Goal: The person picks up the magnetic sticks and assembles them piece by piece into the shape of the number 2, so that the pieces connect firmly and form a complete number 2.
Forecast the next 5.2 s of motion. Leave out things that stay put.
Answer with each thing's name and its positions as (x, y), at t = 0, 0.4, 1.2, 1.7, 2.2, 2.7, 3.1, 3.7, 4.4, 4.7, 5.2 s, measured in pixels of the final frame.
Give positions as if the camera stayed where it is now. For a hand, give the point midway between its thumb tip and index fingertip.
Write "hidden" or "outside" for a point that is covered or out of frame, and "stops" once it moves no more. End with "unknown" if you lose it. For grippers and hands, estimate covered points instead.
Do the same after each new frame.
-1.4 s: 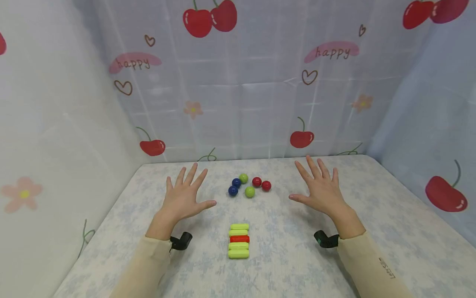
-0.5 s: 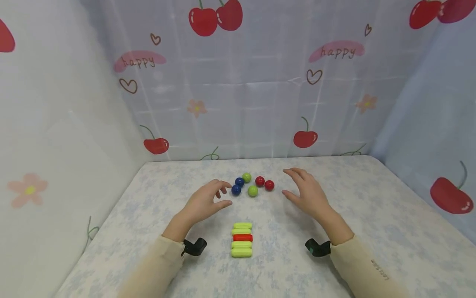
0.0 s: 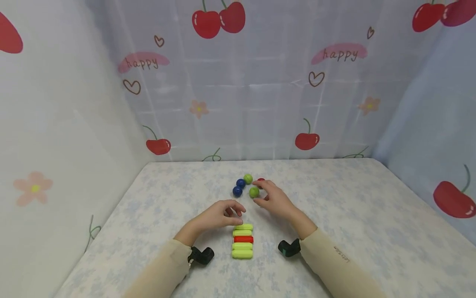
yellow-green magnetic stick: (243, 227) (243, 227) (243, 223) (242, 219) (241, 205) (247, 202) stops
green magnetic ball: (254, 193) (254, 193) (255, 199) (256, 203) (260, 204) stops
left hand: (245, 217) (245, 221) (244, 222) (243, 219) (243, 205) (246, 202) (247, 202) (247, 201) (238, 190) (240, 189) (243, 197)
right hand: (255, 192) (254, 194) (256, 198) (257, 203) (261, 204) stops

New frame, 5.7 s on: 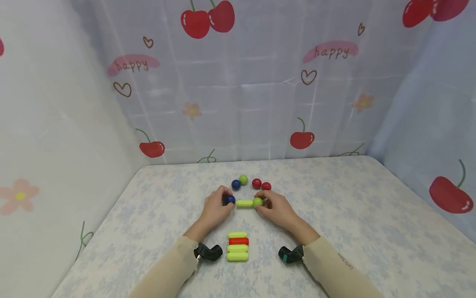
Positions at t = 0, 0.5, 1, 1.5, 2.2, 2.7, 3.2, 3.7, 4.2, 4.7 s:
yellow-green magnetic stick: (237, 235) (237, 235) (237, 235) (237, 235) (237, 235) (237, 235) (236, 232) (238, 227) (253, 206) (257, 206)
right hand: (257, 203) (258, 201) (258, 200) (258, 200) (249, 201) (235, 230) (235, 231) (236, 228) (252, 207) (260, 207)

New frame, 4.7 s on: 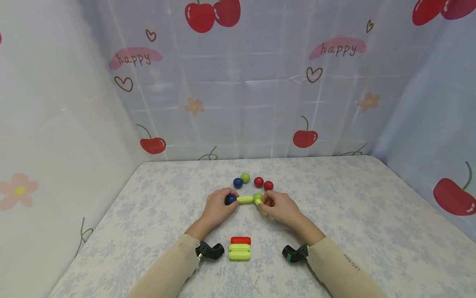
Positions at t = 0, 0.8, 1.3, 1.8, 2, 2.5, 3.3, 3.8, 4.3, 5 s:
right hand: (263, 206) (266, 205) (263, 201) (257, 202) (256, 204) (255, 206) (256, 204) (268, 189) stops

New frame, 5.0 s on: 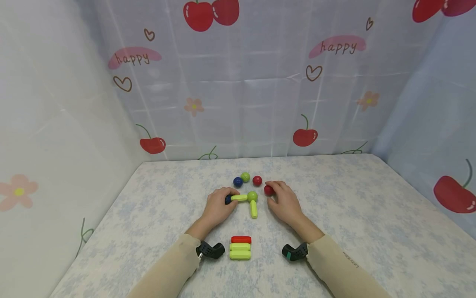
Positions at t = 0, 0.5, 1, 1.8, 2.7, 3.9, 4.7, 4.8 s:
yellow-green magnetic stick: (254, 209) (253, 209) (253, 209) (251, 204) (251, 204) hidden (257, 197) (257, 197)
red magnetic ball: (269, 190) (267, 193) (265, 195) (259, 198) (253, 213) (254, 213) (258, 211) (259, 210)
left hand: (241, 198) (247, 195) (247, 195) (245, 193) (245, 194) (244, 193) (234, 189) (235, 191)
right hand: (269, 190) (267, 192) (265, 194) (259, 197) (254, 211) (255, 211) stops

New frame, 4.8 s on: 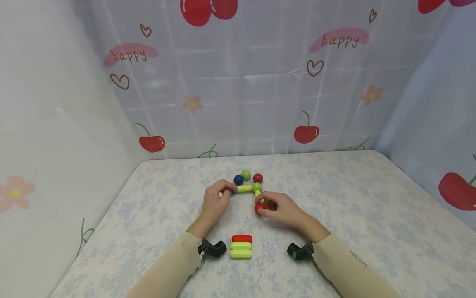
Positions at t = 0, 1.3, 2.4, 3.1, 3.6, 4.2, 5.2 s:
red magnetic stick: (242, 238) (242, 238) (243, 218) (244, 207) (246, 206) (250, 209) (251, 211)
left hand: (235, 190) (251, 228) (251, 219) (250, 207) (251, 207) (248, 201) (242, 175)

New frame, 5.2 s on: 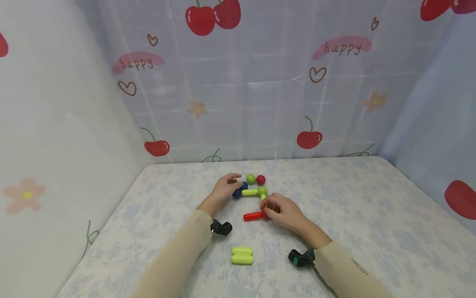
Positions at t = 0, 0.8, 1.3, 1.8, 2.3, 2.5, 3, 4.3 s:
red magnetic stick: (253, 216) (252, 216) (251, 216) (251, 213) (251, 210) (250, 209) (250, 211) (253, 206)
blue magnetic ball: (243, 185) (236, 182) (234, 203) (235, 209) (236, 211) (236, 210) (236, 211) (238, 205)
left hand: (244, 179) (238, 178) (238, 198) (240, 207) (241, 210) (241, 210) (241, 209) (248, 229)

